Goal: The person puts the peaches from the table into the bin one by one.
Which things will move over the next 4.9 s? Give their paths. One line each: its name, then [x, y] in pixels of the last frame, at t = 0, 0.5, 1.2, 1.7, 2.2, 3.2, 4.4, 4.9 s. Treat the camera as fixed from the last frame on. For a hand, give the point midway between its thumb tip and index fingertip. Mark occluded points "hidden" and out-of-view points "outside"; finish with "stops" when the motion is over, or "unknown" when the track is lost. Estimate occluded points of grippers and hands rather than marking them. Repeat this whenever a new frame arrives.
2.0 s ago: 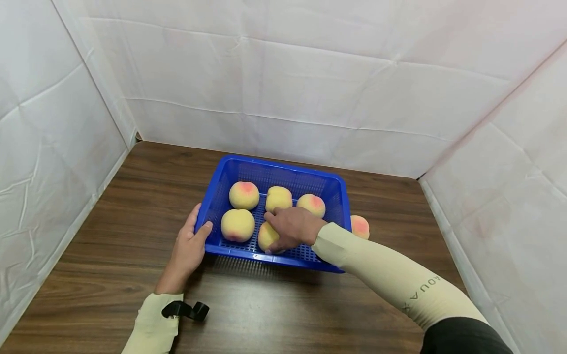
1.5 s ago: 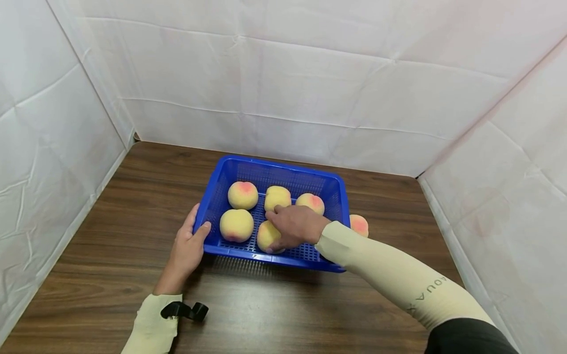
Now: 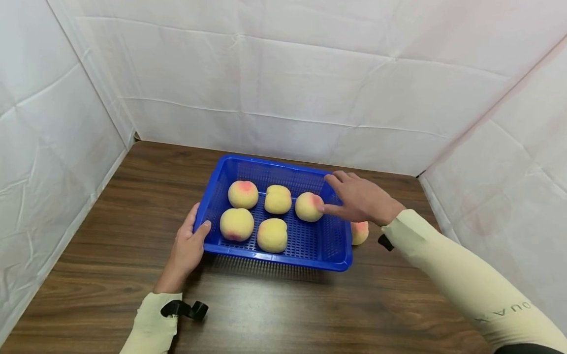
yellow peach with pink blush: [358, 231] [358, 231] [358, 231] hidden hidden [355, 227] [372, 211] [365, 209]
right hand: [323, 193] [359, 190] [363, 214] [342, 226] [341, 223] [346, 224] [364, 210] [356, 209]

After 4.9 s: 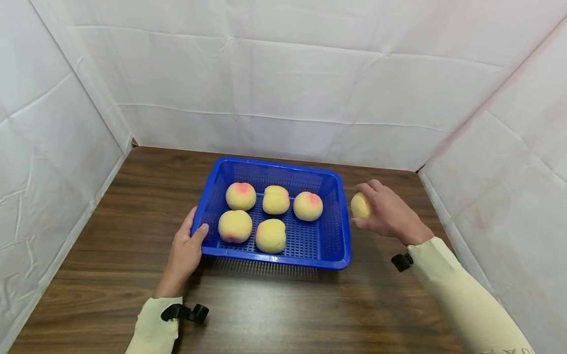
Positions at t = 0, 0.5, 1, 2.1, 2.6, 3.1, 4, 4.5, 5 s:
yellow peach with pink blush: [362, 206] [349, 205] [334, 205] [312, 212] [311, 217] [310, 213] [305, 219] [302, 225] [302, 231]
right hand: [354, 206] [340, 206] [327, 207] [305, 214] [303, 217] [302, 215] [298, 222] [296, 229] [296, 233]

